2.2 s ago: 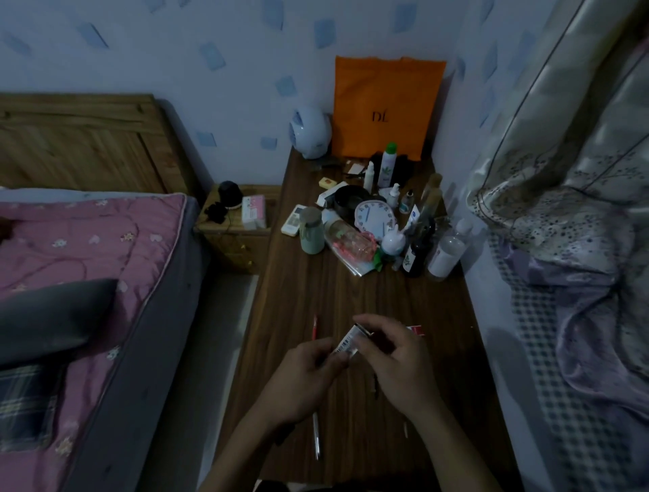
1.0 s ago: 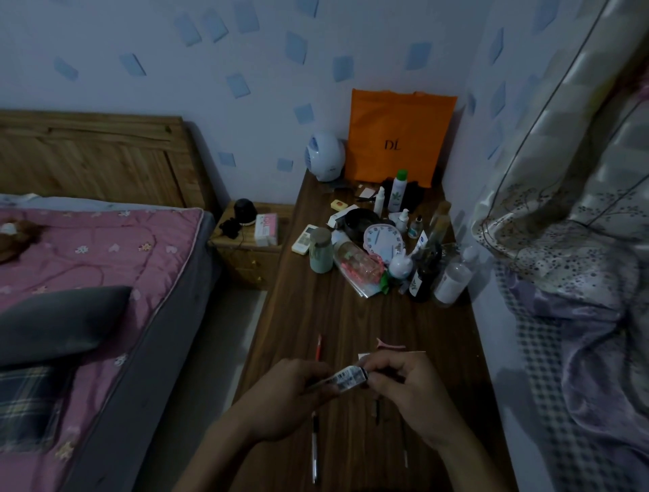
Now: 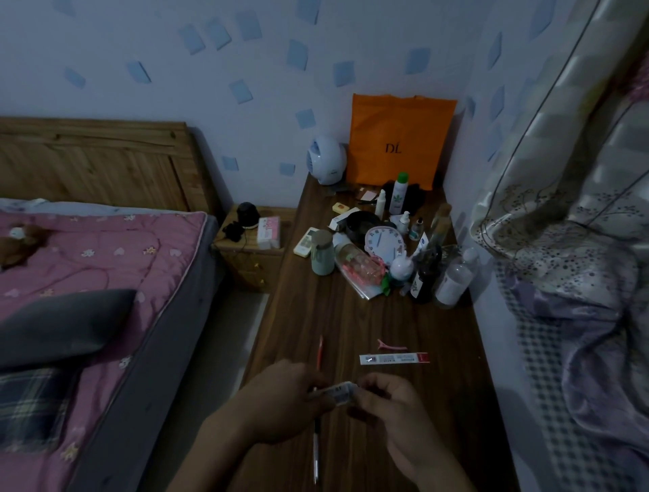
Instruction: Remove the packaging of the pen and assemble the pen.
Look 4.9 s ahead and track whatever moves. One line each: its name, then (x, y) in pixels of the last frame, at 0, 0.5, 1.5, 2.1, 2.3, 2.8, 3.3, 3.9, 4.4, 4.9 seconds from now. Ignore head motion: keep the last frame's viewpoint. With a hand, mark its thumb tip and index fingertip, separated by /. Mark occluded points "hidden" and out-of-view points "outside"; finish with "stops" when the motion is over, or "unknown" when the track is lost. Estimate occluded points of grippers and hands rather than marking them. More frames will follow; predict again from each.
black-and-white refill wrapper: (332, 395) (330, 354) (335, 327) (320, 322) (328, 322) (324, 328) (330, 337) (319, 349) (296, 335) (289, 346)
left hand: (343, 394)/(320, 410) (304, 350)/(299, 319) (337, 316)/(349, 334) (321, 309)/(336, 329) (335, 314)/(344, 330) (330, 322)/(340, 337) (334, 326)/(346, 347) (304, 328)/(333, 340) (279, 317)/(307, 325) (272, 334)/(297, 345)
right hand: (349, 393)/(346, 391) (373, 375)/(363, 370) (350, 369)/(332, 365) (350, 376)/(342, 365) (353, 374)/(344, 364) (362, 380)/(354, 373) (366, 384)/(367, 374) (361, 386)/(362, 379) (378, 383)/(377, 381) (399, 375)/(404, 371)

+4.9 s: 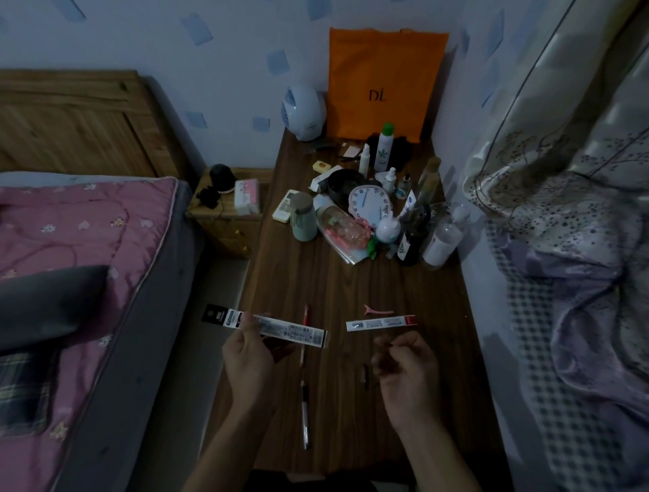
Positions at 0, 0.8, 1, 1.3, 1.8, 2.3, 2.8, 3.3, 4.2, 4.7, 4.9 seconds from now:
black-and-white refill wrapper: (266, 327) (304, 307) (313, 306) (340, 324) (329, 325) (313, 322) (306, 324) (294, 316) (309, 311) (310, 319) (311, 320)
left hand: (246, 315)/(275, 324) (292, 285)/(311, 297) (304, 279)/(326, 293) (332, 287)/(338, 280) (319, 300)/(324, 301) (287, 292)/(291, 300) (287, 294)/(288, 301) (262, 278)/(276, 291) (281, 288)/(285, 289) (279, 296)/(283, 292) (283, 295)/(286, 290)
right hand: (385, 348)/(390, 346) (349, 359)/(340, 348) (341, 367)/(334, 353) (335, 374)/(329, 359) (343, 368)/(342, 356) (376, 355)/(374, 347) (347, 366)/(333, 342) (362, 365)/(345, 363) (368, 343)/(363, 335) (366, 347)/(367, 337) (367, 349)/(370, 341)

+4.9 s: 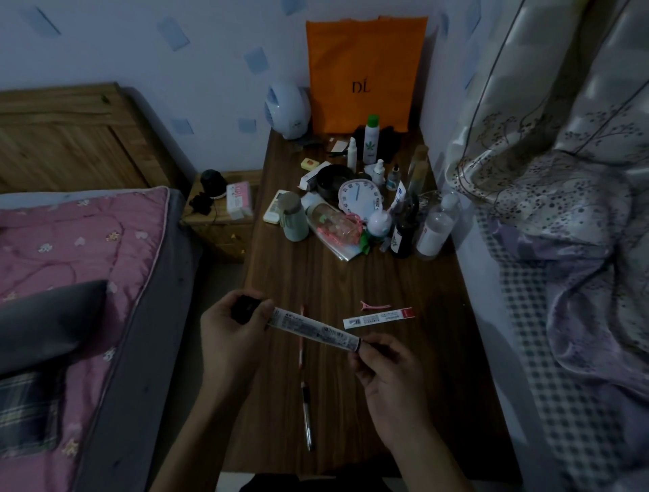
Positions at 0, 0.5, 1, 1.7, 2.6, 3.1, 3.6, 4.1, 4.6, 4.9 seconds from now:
black-and-white refill wrapper: (297, 324) (301, 325) (308, 330) (309, 341) (303, 340) (294, 339) (295, 356) (278, 361) (260, 364) (270, 372)
black ink refill: hidden hidden hidden hidden hidden hidden hidden (331, 368) (385, 344) (365, 355)
left hand: (267, 300)/(268, 295) (277, 301)/(280, 293) (289, 300)/(289, 301) (287, 323)/(292, 325) (272, 315)/(285, 316) (263, 317)/(274, 319) (283, 350)/(279, 345) (264, 355)/(259, 353) (252, 370)/(257, 380) (253, 379)/(256, 393)
right hand: (357, 349)/(359, 340) (351, 355)/(347, 346) (346, 364)/(345, 357) (358, 359)/(361, 349) (350, 363)/(354, 353) (343, 368)/(341, 357) (341, 376)/(336, 370) (367, 375)/(362, 375) (400, 361)/(401, 351) (389, 359)/(383, 353)

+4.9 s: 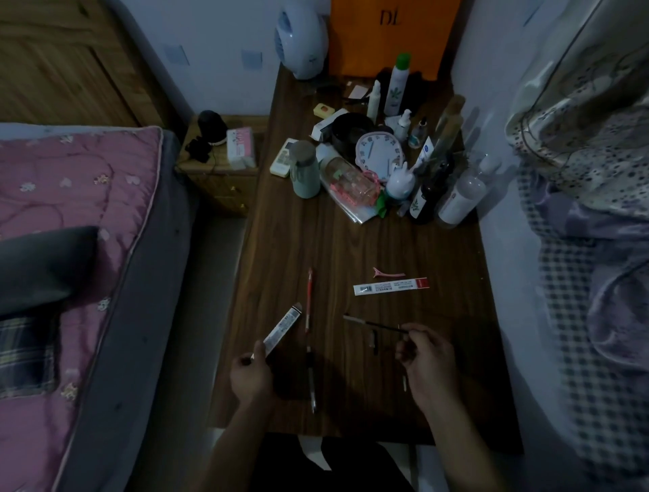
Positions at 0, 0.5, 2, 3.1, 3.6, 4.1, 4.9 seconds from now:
black ink refill: (380, 326) (377, 333) (409, 276) (433, 287) (426, 277) (436, 277) (377, 286)
clear pen barrel with black grip: (311, 379) (311, 379) (333, 325) (353, 336) (348, 333) (355, 323) (350, 311)
left hand: (258, 342)/(260, 355) (283, 372)/(265, 360) (339, 317)/(352, 335) (369, 328)/(383, 326) (367, 319)/(378, 313) (377, 315)/(383, 296) (371, 303)/(384, 295)
right hand: (405, 332)/(401, 326) (405, 329)/(399, 325) (463, 229)/(444, 225) (505, 230)/(486, 229) (486, 229)/(472, 234) (495, 230)/(473, 235) (395, 273)/(389, 267)

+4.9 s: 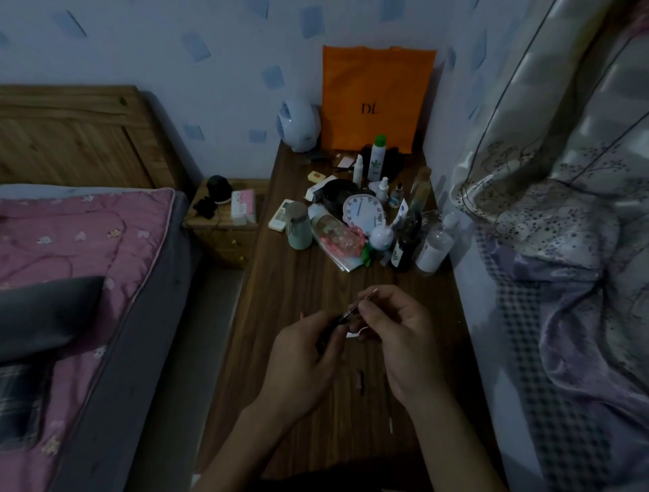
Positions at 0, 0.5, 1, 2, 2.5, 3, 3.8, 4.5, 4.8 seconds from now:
black ink refill: (348, 313) (343, 330) (346, 362) (339, 400) (338, 391) (329, 383) (342, 359) (345, 346) (345, 341)
clear pen barrel with black grip: (327, 334) (325, 345) (332, 374) (332, 409) (329, 402) (321, 393) (330, 372) (327, 359) (327, 355)
small metal pen tip cone: hidden hidden hidden hidden hidden hidden (369, 347) (361, 332) (361, 327)
left hand: (344, 328)/(354, 322) (339, 340)/(347, 340) (343, 370)/(352, 372) (340, 409)/(346, 407) (338, 402)/(343, 401) (330, 392)/(336, 392) (339, 369)/(348, 366) (342, 352)/(355, 348) (342, 348)/(354, 345)
right hand: (362, 303)/(356, 297) (346, 328)/(339, 324) (404, 368)/(401, 362) (395, 425)/(392, 425) (383, 412)/(391, 404) (363, 389)/(367, 391) (367, 349)/(367, 341) (363, 336)/(360, 328) (363, 330)/(358, 321)

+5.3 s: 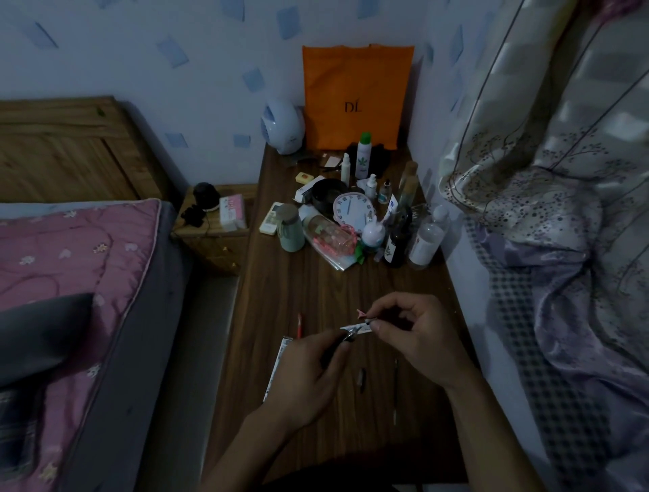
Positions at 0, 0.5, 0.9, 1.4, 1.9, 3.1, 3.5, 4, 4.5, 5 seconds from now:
black ink refill: (351, 334) (358, 322) hidden hidden hidden hidden hidden hidden hidden hidden
clear pen barrel with black grip: (333, 349) (338, 337) (343, 284) (350, 212) (355, 211) (372, 256) (368, 260) (353, 298) (329, 368) (320, 385)
small metal pen tip cone: (367, 321) (370, 313) (381, 256) (389, 176) (397, 175) (404, 224) (389, 236) (369, 285) (340, 353) (332, 371)
left hand: (348, 343)/(362, 337) (358, 328)/(371, 321) (372, 276)/(389, 272) (366, 202)/(394, 220) (378, 194)/(405, 212) (392, 255)/(415, 280) (383, 262)/(402, 284) (358, 299)/(374, 314) (335, 366)/(344, 374) (328, 383)/(331, 391)
right hand: (370, 323)/(364, 314) (365, 316)/(359, 310) (374, 253)/(378, 266) (388, 188)/(377, 181) (388, 181)/(383, 178) (399, 225)/(376, 229) (389, 238)/(368, 234) (373, 284)/(365, 279) (377, 361)/(376, 361) (362, 373)/(366, 377)

